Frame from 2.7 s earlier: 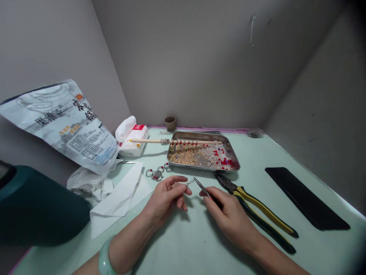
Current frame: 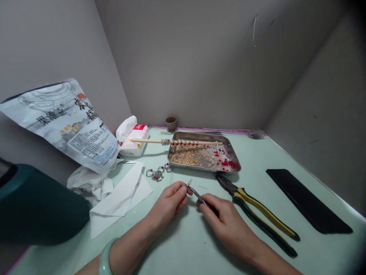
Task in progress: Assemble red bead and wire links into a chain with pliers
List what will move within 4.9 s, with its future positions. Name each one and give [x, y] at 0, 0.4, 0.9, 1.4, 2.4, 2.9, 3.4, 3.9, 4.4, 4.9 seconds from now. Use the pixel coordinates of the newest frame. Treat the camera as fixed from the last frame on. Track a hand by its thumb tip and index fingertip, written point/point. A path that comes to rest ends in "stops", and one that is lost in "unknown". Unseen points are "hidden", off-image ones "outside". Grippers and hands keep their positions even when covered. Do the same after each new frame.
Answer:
left hand: [189, 186]/[191, 195] [186, 186]/[186, 198] [185, 185]/[185, 197] [185, 184]/[188, 196] [186, 195]/[190, 203] [186, 187]/[189, 196] [189, 186]/[190, 195] [190, 187]/[191, 195] [186, 186]/[184, 198] [184, 189]/[184, 199]
right hand: [201, 203]/[203, 216] [199, 204]/[199, 217] [199, 205]/[197, 214] [199, 204]/[196, 212] [200, 206]/[200, 218] [199, 205]/[199, 215] [200, 203]/[199, 213] [200, 204]/[203, 215] [199, 207]/[199, 215] [201, 209]/[203, 215]

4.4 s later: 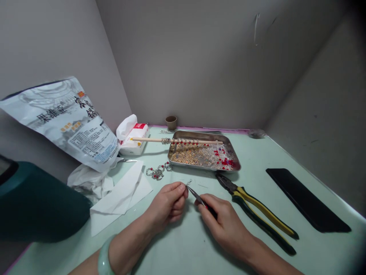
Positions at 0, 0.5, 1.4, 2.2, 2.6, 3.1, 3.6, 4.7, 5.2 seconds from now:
red bead and wire link piece: [187, 185] [187, 186] [187, 184] [187, 186] [189, 197] [188, 182] [188, 183] stops
left hand: [186, 185]/[184, 196] [184, 188]/[184, 198] [183, 182]/[189, 196] [187, 185]/[184, 198] [186, 195]/[182, 210] [187, 183]/[190, 192] [189, 184]/[191, 191] [191, 189]/[191, 200] [188, 189]/[188, 200]
right hand: [199, 205]/[199, 214] [201, 207]/[202, 214] [199, 204]/[196, 211] [201, 206]/[200, 213] [204, 214]/[201, 218] [201, 202]/[200, 206] [201, 200]/[199, 208] [203, 203]/[199, 212] [199, 200]/[199, 212]

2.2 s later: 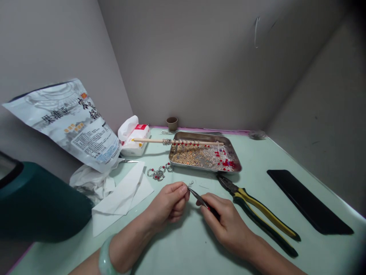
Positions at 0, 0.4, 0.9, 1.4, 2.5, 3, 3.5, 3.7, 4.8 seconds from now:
red bead and wire link piece: [189, 186] [190, 197] [189, 182] [189, 184] [191, 187] [189, 186] stops
left hand: [188, 185]/[185, 199] [188, 196]/[184, 211] [188, 183]/[192, 192] [190, 184]/[193, 191] [192, 189]/[192, 200] [189, 189]/[190, 200] [191, 187]/[194, 197] [190, 186]/[192, 196] [189, 184]/[189, 195]
right hand: [202, 207]/[202, 213] [205, 214]/[202, 218] [203, 202]/[202, 207] [203, 200]/[200, 208] [204, 203]/[200, 213] [201, 201]/[200, 213] [202, 200]/[200, 211] [202, 200]/[198, 209] [200, 202]/[201, 214]

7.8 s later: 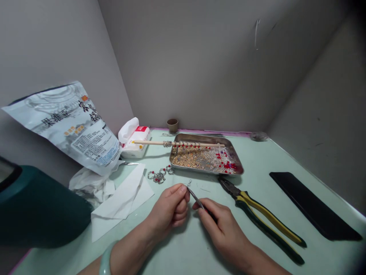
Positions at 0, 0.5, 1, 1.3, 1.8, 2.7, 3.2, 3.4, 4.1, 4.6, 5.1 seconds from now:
small needle-nose pliers: [202, 207] [203, 208] [205, 206] [205, 208] [205, 208] [206, 207] [208, 204] [208, 204] [207, 204] [209, 202] [208, 205]
left hand: [186, 186]/[185, 200] [185, 189]/[184, 202] [191, 188]/[188, 202] [187, 188]/[185, 203] [186, 189]/[186, 206] [185, 190]/[191, 201] [195, 192]/[192, 194] [197, 193]/[191, 196] [190, 188]/[194, 197] [195, 191]/[194, 195] [194, 190]/[194, 198]
right hand: [199, 208]/[196, 217] [200, 211]/[197, 218] [203, 209]/[198, 214] [202, 211]/[198, 214] [203, 212]/[198, 215] [204, 213]/[200, 216] [204, 206]/[202, 212] [204, 206]/[202, 213] [204, 206]/[199, 212] [205, 204]/[202, 210] [205, 207]/[202, 214]

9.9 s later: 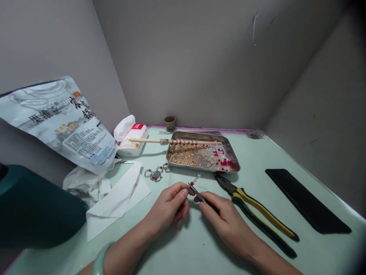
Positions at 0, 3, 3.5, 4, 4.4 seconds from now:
small needle-nose pliers: [204, 201] [239, 246] [235, 244] stops
red bead and wire link piece: [192, 183] [195, 206] stops
right hand: [200, 202]/[197, 210] [236, 250]/[230, 238] [235, 253]/[230, 240] [237, 251]/[229, 235] [234, 249]/[226, 234]

